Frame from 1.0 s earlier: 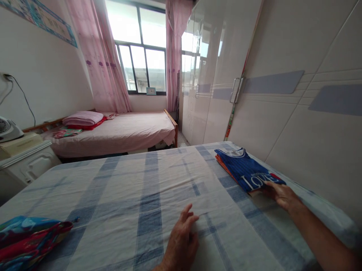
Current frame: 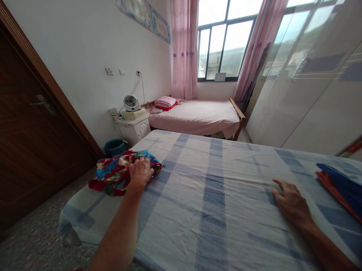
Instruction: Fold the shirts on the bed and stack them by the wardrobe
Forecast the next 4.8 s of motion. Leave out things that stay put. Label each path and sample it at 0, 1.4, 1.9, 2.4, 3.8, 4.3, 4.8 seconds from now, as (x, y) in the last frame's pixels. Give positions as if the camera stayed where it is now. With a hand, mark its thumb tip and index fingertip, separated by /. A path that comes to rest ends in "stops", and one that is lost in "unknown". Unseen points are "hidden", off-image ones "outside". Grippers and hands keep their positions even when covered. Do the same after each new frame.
red animal-print shirt: (123, 172) (239, 206) (235, 169) (220, 215) (226, 195) (233, 180) (232, 201)
left hand: (152, 168)/(149, 165) (197, 177)/(195, 177) (189, 145)/(193, 143) (164, 177)/(165, 174) (171, 198)/(173, 173) (182, 152)/(182, 151) (175, 166)/(176, 166)
right hand: (274, 188)/(273, 181) (325, 188)/(307, 186) (321, 175)/(318, 165) (313, 208)/(307, 194) unknown

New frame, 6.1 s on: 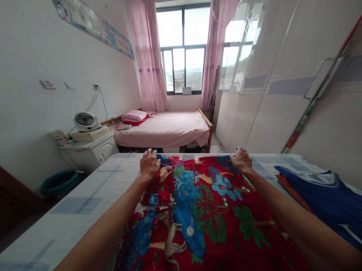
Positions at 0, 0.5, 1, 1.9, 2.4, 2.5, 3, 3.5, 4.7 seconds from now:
red animal-print shirt: (204, 211) (201, 222) (201, 222) (201, 214) (201, 215) (202, 215) (202, 214) (202, 214) (198, 194)
left hand: (160, 159)/(158, 151) (177, 199)/(175, 185) (163, 188)/(162, 182) (150, 183)/(147, 179) (146, 178)/(144, 179) (146, 179)/(144, 175) (146, 181)/(144, 171) (146, 181)/(145, 170) (123, 220)/(133, 196)
right hand: (230, 154)/(233, 149) (220, 195)/(222, 182) (225, 186)/(229, 174) (243, 176)/(246, 176) (244, 173)/(246, 177) (244, 173)/(249, 176) (242, 178)/(246, 177) (242, 175)/(241, 171) (281, 217)/(275, 204)

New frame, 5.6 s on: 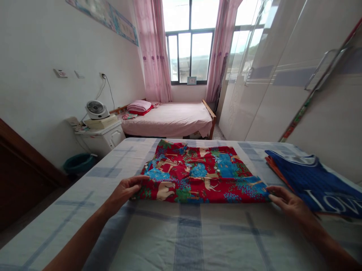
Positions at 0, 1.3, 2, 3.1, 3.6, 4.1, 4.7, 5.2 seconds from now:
left hand: (145, 186)/(150, 179) (154, 168)/(157, 166) (158, 174)/(157, 169) (156, 177)/(158, 182) (169, 194)/(170, 179) (176, 181)/(177, 169) (171, 158)/(172, 154) unknown
right hand: (268, 194)/(265, 190) (203, 175)/(202, 176) (187, 177)/(187, 174) (193, 180)/(188, 182) (179, 193)/(174, 178) (175, 184)/(172, 169) (206, 158)/(205, 152) (229, 150)/(225, 147)

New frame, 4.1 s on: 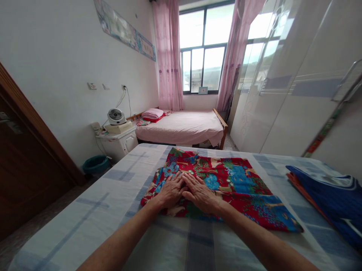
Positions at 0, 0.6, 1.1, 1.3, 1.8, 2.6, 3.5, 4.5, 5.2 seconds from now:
red animal-print shirt: (216, 188) (216, 188) (207, 190) (210, 184) (212, 193) (212, 193) (214, 197) (217, 198) (210, 195)
left hand: (187, 190)/(188, 179) (181, 166)/(183, 162) unknown
right hand: (186, 194)/(183, 178) (218, 169)/(216, 162) (243, 162)/(238, 158) (246, 160)/(242, 160) (268, 188)/(264, 188) (245, 181)/(241, 184) (197, 178)/(197, 171) (197, 179)/(198, 172) (208, 189)/(210, 177)

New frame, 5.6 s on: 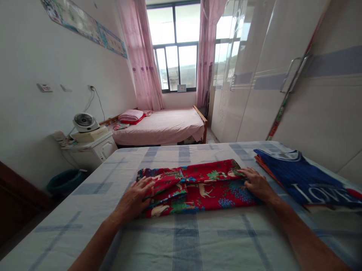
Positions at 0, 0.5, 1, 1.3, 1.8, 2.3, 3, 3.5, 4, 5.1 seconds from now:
red animal-print shirt: (195, 188) (194, 188) (195, 188) (195, 188) (191, 188) (196, 188) (202, 184) (232, 182) hidden (221, 184)
left hand: (149, 197)/(158, 183) (145, 190)/(152, 184) (162, 176)/(165, 170) (156, 177)/(157, 171) (142, 180)/(136, 189) (150, 187)/(142, 194) (163, 169)/(161, 167) (235, 162)/(237, 158) unknown
right hand: (247, 180)/(237, 171) (244, 178)/(240, 178) (201, 173)/(198, 166) (223, 169)/(227, 162) (226, 169)/(227, 163) (186, 192)/(186, 176) (186, 197)/(185, 183) (205, 201)/(196, 196) (221, 204)/(210, 198) (244, 183)/(253, 182)

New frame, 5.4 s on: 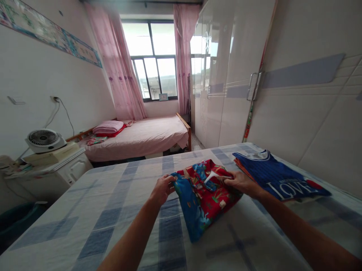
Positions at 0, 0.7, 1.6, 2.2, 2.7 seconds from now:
red animal-print shirt: (205, 193) (181, 202) stops
left hand: (177, 179)/(174, 177) (152, 227)/(152, 225) (172, 200)/(171, 190) (177, 197)/(170, 186) (177, 196)/(170, 186)
right hand: (224, 180)/(223, 179) (205, 194)/(212, 203) (179, 201)/(179, 186) (191, 180)/(192, 172) (188, 182)/(188, 173)

